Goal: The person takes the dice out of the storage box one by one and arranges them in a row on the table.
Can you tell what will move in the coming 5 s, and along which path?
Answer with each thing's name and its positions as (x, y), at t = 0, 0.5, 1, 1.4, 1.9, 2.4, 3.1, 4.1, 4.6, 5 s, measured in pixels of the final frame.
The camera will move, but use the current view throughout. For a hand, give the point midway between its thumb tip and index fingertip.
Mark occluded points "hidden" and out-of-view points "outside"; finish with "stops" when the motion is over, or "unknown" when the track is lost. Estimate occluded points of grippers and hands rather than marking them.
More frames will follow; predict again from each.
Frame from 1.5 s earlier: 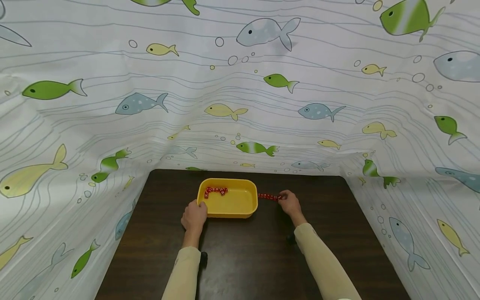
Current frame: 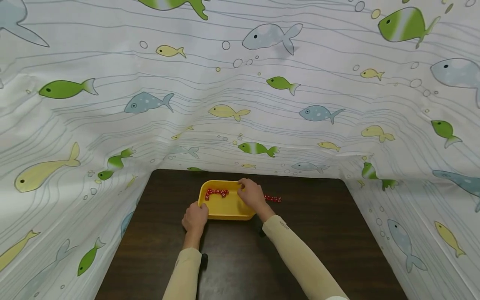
red die: (223, 195) (223, 195) (223, 195) (224, 195) (223, 196) (222, 196) (227, 194) (240, 187) (248, 184) (256, 184)
right hand: (234, 188) (220, 193) (217, 197) (219, 199) (217, 200) (217, 201) (219, 196) (232, 188) (241, 186) (251, 185)

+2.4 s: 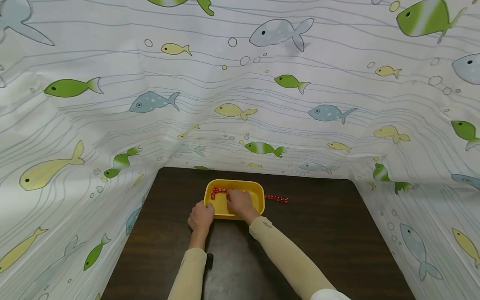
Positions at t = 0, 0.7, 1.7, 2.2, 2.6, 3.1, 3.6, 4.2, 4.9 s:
red die: (228, 196) (232, 194) (245, 187) (254, 185) (262, 185) (277, 186) (291, 190) (293, 197) (291, 200)
right hand: (222, 201) (225, 196) (238, 189) (247, 186) (257, 185) (273, 187) (287, 191) (290, 196) (289, 198)

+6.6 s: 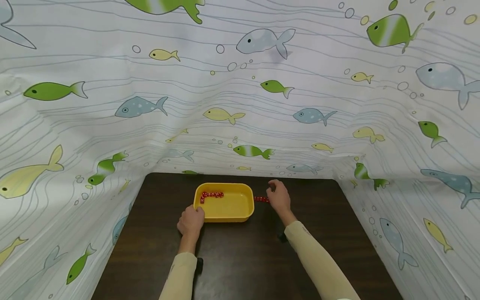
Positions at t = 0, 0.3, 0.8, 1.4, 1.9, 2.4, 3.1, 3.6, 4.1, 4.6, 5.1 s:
red die: (221, 195) (221, 195) (221, 195) (221, 195) (221, 195) (221, 195) (223, 198) (226, 201) (231, 199) (234, 196) (242, 194)
right hand: (265, 187) (255, 186) (234, 189) (222, 200) (219, 201) (219, 200) (216, 203) (219, 206) (224, 204) (226, 201) (234, 197)

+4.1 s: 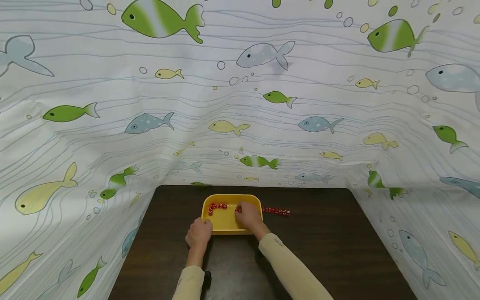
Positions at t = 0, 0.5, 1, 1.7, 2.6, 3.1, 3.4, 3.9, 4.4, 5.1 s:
red die: (239, 209) (241, 206) (249, 204) (263, 198) (283, 198) (297, 202) (299, 209) (296, 211) (293, 212) (292, 212)
right hand: (232, 214) (234, 211) (242, 207) (258, 200) (278, 199) (292, 203) (295, 212) (292, 214) (290, 215) (292, 210)

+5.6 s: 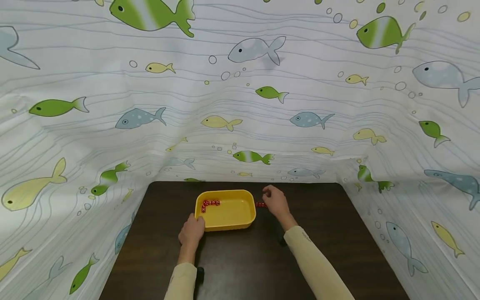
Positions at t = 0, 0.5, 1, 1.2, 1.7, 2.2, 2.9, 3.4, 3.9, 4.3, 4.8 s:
red die: (217, 203) (217, 203) (217, 203) (217, 203) (217, 203) (217, 207) (218, 205) (224, 202) (229, 199) (233, 196) (246, 194)
left hand: (190, 219) (190, 218) (190, 220) (190, 222) (193, 224) stops
right hand: (260, 195) (231, 195) (219, 197) (216, 201) (216, 207) (214, 209) (212, 213) (218, 209) (223, 204) (227, 201) (239, 197)

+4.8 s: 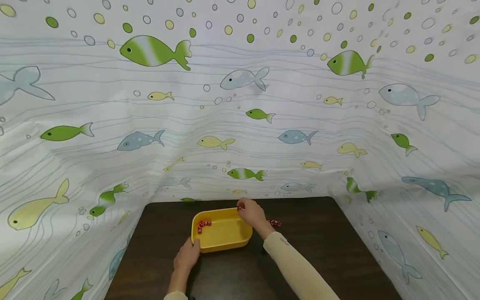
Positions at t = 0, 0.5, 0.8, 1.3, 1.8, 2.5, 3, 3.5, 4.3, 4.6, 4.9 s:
red die: (240, 208) (261, 205) (272, 203) (284, 206) (290, 213) (285, 219) (283, 220) stops
right hand: (234, 211) (255, 207) (268, 206) (278, 208) (285, 215) (282, 223) (281, 222) (280, 222) (287, 219) (286, 213) (281, 210)

